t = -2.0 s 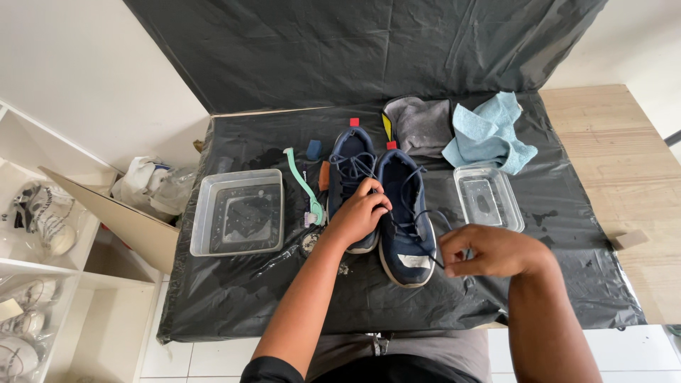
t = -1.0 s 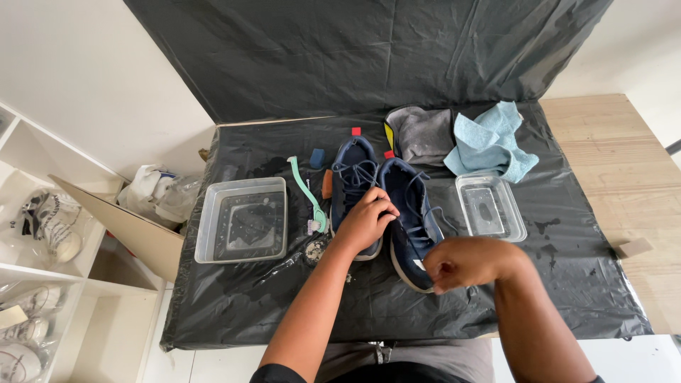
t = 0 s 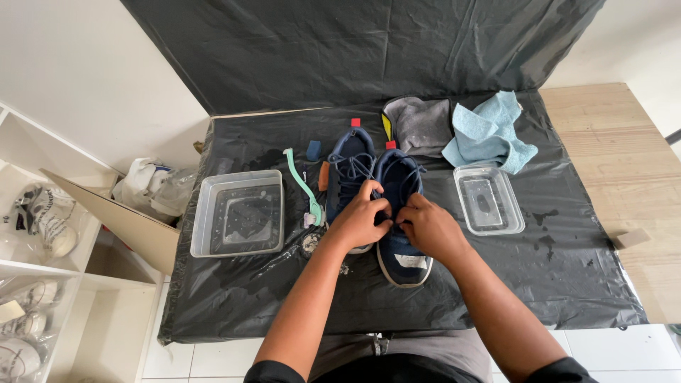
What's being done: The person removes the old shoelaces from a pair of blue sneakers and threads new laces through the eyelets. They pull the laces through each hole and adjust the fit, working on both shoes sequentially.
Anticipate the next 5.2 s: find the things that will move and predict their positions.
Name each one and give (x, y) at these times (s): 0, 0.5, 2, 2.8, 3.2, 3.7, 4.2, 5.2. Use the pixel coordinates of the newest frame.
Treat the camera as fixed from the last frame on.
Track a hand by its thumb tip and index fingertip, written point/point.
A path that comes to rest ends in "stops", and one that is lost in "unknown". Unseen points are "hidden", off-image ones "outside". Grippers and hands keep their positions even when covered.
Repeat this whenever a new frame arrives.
navy shoelace: (404, 197) (409, 197) (412, 210) (410, 232) (411, 240) (408, 261) (392, 260) (398, 215)
left hand: (390, 224)/(386, 217) (402, 230)/(395, 232) (406, 236)/(404, 234) (411, 271)/(398, 279) (408, 287)/(401, 295) (393, 325)/(393, 335) (388, 370)/(390, 381) (449, 284)/(393, 223)
right hand: (403, 228)/(402, 223) (410, 219)/(422, 214) (409, 202)/(412, 198) (404, 202)/(406, 200) (404, 204)/(406, 201) (407, 203)/(407, 203) (408, 204)/(408, 204) (408, 250)/(410, 245)

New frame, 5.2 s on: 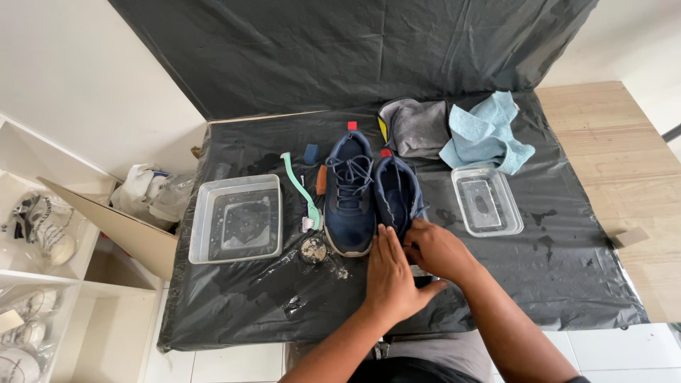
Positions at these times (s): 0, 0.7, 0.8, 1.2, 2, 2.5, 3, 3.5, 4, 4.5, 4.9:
navy sneaker with white toe label: (400, 215) (408, 215) (417, 214) (416, 209) (403, 203) stops
navy shoelace: (396, 218) (406, 224) (410, 224) (409, 230) (392, 236) (409, 261) (424, 248) (426, 266) (398, 259) (427, 277) (433, 277)
left hand: (448, 288)/(391, 227) (425, 269)/(382, 220) (429, 269)/(386, 221) (444, 270)/(385, 219) (409, 253)/(379, 217) (427, 256)/(378, 218) (426, 255)/(378, 217) (423, 255)/(378, 218) (425, 255)/(375, 218) (422, 253)/(374, 217) (417, 265)/(374, 216)
right hand: (407, 253)/(408, 248) (422, 260)/(428, 267) (423, 260)/(432, 261) (414, 241)/(420, 237) (394, 260)/(406, 266) (420, 295)/(428, 299) (406, 230)/(428, 236) (431, 275)/(446, 280) (412, 232)/(423, 236) (446, 293)/(440, 274) (408, 225)/(425, 233)

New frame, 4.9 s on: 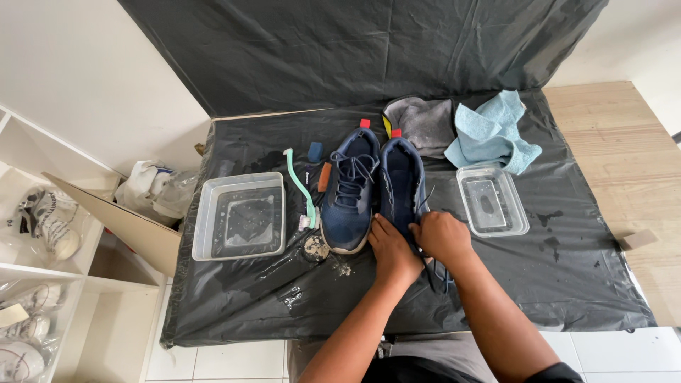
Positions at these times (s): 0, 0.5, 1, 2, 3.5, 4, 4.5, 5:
navy shoelace: (434, 277) (456, 297) (438, 309) (438, 307) (448, 278) (447, 276) (451, 273) (426, 212)
left hand: (419, 264)/(376, 215) (433, 248)/(377, 211) (425, 258)/(379, 218) (427, 267)/(379, 218) (437, 272)/(379, 215) (436, 275)/(389, 231) (427, 315)/(427, 322) (403, 197)/(402, 195)
right hand: (410, 224)/(427, 232) (436, 245)/(453, 250) (398, 228)/(403, 230) (400, 228)/(404, 232) (431, 203)/(429, 195) (429, 188)/(426, 185) (445, 216)/(441, 214) (426, 242)/(422, 217)

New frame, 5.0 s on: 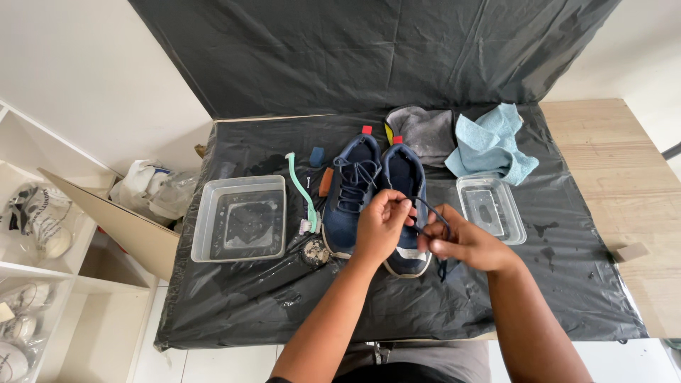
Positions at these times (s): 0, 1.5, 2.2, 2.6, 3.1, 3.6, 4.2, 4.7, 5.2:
navy sneaker with plain toe: (349, 196) (359, 202) stops
navy shoelace: (431, 218) (421, 129) stops
navy shoelace: (355, 177) (361, 184) (364, 181) (371, 178) (371, 177) (373, 174) (371, 174) (374, 171) (382, 165)
left hand: (409, 203)/(408, 201) (354, 178)/(353, 160) (353, 171)/(354, 169) (371, 179)/(369, 167) (375, 168)/(374, 164) (367, 170)/(369, 164) (367, 172)/(370, 168) stops
right hand: (431, 248)/(427, 223) (367, 177)/(377, 167) (387, 170)/(389, 168) (390, 163)/(394, 159) (389, 167)/(391, 164) (391, 166)/(395, 160) (382, 171)/(381, 166) (388, 166)/(390, 162) (437, 146)/(439, 145)

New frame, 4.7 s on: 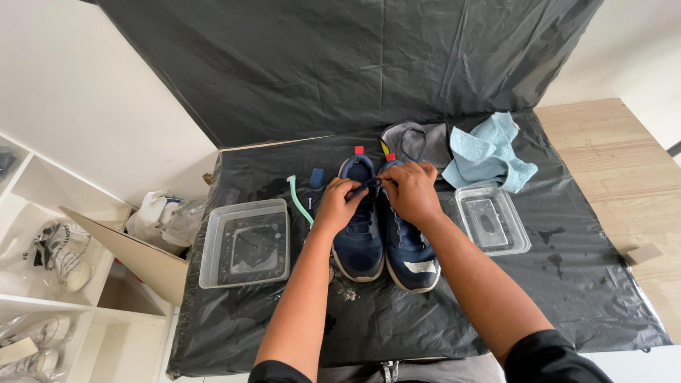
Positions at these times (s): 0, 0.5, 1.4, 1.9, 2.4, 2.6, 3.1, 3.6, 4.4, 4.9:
navy shoelace: (368, 189) (375, 183) (362, 195) (356, 199) (361, 189) (365, 193) (366, 204) (361, 190) (350, 210) (348, 208)
left hand: (367, 193)/(362, 189) (365, 189)/(364, 188) (364, 196)/(361, 188) (358, 197)/(358, 198) (352, 190)/(353, 201) (350, 191)/(353, 191) (350, 196)/(355, 193) (334, 195)/(339, 198) (334, 173)/(333, 140) (330, 195)/(338, 184)
right hand: (381, 183)/(383, 180) (426, 161)/(428, 160) (376, 190)/(367, 190) (359, 198)/(353, 195) (377, 161)/(378, 164) (387, 150)/(381, 167) (374, 179)/(375, 179) (483, 119)/(480, 122) (356, 192)/(357, 186) (351, 204)/(351, 198)

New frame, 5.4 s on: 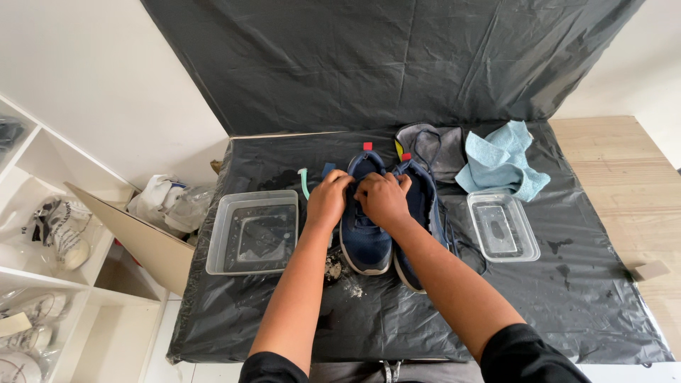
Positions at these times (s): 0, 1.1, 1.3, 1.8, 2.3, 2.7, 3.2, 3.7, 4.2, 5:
navy shoelace: (363, 206) (368, 206) (370, 207) (370, 207) (374, 203) (377, 198) (378, 201) (378, 202) (380, 210) (379, 210)
left hand: (346, 186)/(353, 181) (346, 186)/(352, 182) (346, 188)/(352, 186) (342, 187)/(349, 183) (363, 191)/(368, 179) (374, 196)/(375, 197) (376, 198)/(378, 199) (377, 199)/(381, 203) (381, 207)/(384, 210) (386, 212)/(381, 204)
right hand: (362, 193)/(368, 197) (372, 210)/(370, 214) (380, 219)/(380, 230) (388, 265)/(396, 273) (418, 151)/(437, 127) (391, 195)/(384, 185) (390, 196)/(387, 190) (395, 190)/(397, 188) (391, 190)/(395, 188) (390, 197)/(389, 191)

